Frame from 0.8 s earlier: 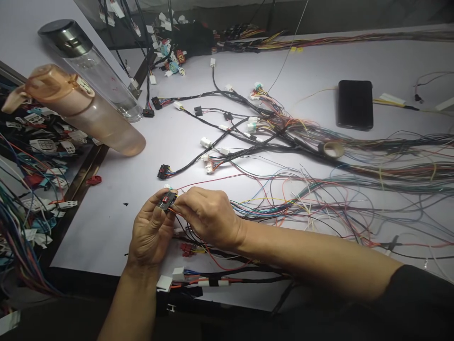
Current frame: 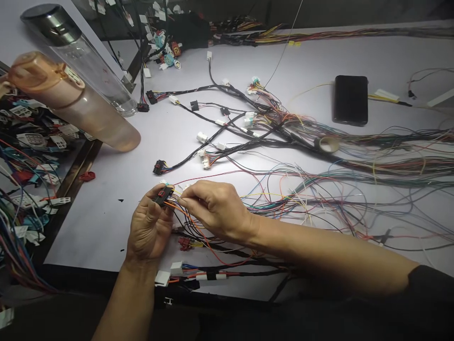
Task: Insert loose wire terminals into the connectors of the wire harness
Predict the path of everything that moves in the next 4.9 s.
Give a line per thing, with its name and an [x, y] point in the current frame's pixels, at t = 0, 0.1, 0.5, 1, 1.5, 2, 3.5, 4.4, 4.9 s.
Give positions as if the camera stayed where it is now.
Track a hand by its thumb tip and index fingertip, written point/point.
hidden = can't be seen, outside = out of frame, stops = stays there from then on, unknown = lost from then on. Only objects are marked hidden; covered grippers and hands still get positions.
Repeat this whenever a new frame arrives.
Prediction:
black multi-pin connector: [163, 196] [163, 196] [164, 198] [165, 198] [167, 198] [174, 200] [174, 201] [181, 205] [185, 204]
orange wire: [207, 246] [208, 247] [206, 243] [205, 242] [204, 244] [213, 245] [216, 249] [221, 247] [222, 246]
left hand: [155, 202]/[160, 187] [157, 202]/[161, 187] [157, 204]/[162, 189] [156, 204]/[163, 189] [157, 203]/[167, 190] [169, 208]/[172, 190] [169, 209]/[171, 192] [181, 214]/[177, 195] [184, 214]/[178, 195]
right hand: [179, 201]/[181, 204] [181, 201]/[182, 205] [181, 199]/[184, 211] [181, 199]/[186, 211] [182, 203]/[186, 209] [191, 200]/[194, 206] [195, 204]/[194, 207] stops

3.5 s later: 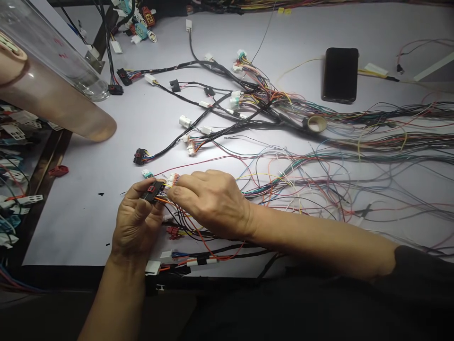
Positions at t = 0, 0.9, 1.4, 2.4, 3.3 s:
black multi-pin connector: [153, 191] [162, 195] [166, 194] [170, 197] [99, 198]
left hand: [147, 200]/[151, 182] [162, 204]/[158, 185] [164, 204]/[159, 185] [176, 209]/[162, 189] [75, 212]/[99, 186]
right hand: [174, 193]/[176, 196] [178, 196]/[177, 199] [176, 196]/[176, 197] [179, 199]/[180, 204] [203, 214]/[200, 219]

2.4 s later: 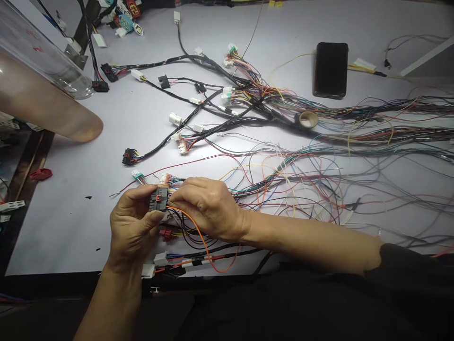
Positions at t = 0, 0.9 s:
black multi-pin connector: [160, 199] [81, 203]
left hand: [167, 211]/[151, 191] [52, 220]/[81, 190]
right hand: [169, 201]/[171, 205] [185, 218]/[184, 223]

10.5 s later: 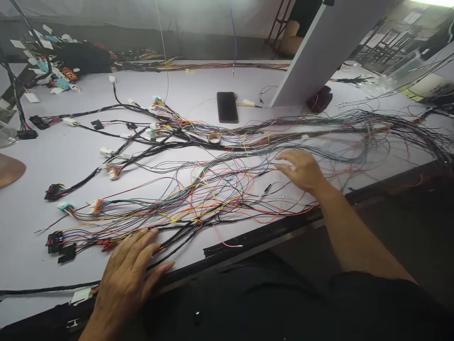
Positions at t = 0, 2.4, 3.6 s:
left hand: [167, 260]/[161, 247] [161, 251]/[162, 250] [162, 255]/[166, 248]
right hand: [276, 165]/[275, 163] [241, 204]/[244, 203] [175, 219]/[178, 215]

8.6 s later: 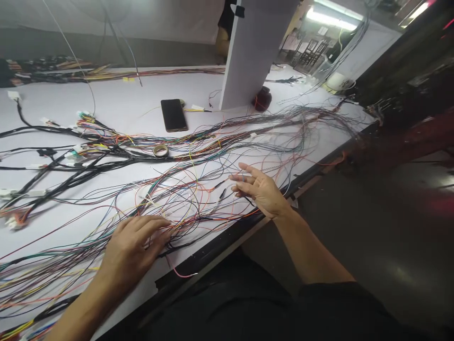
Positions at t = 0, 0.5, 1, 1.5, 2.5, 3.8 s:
blue wire: [238, 190] [230, 176] [226, 158] [247, 161] [404, 60] hidden
left hand: [169, 232]/[169, 226] [217, 167]/[215, 173] [230, 158]/[241, 154] [147, 214]/[147, 194] outside/[249, 63] [164, 184]/[172, 177]
right hand: [238, 182]/[239, 165] [246, 185]/[242, 160] [186, 177]/[190, 185] [231, 123]/[223, 141] [264, 115]/[252, 102] [203, 158]/[216, 167]

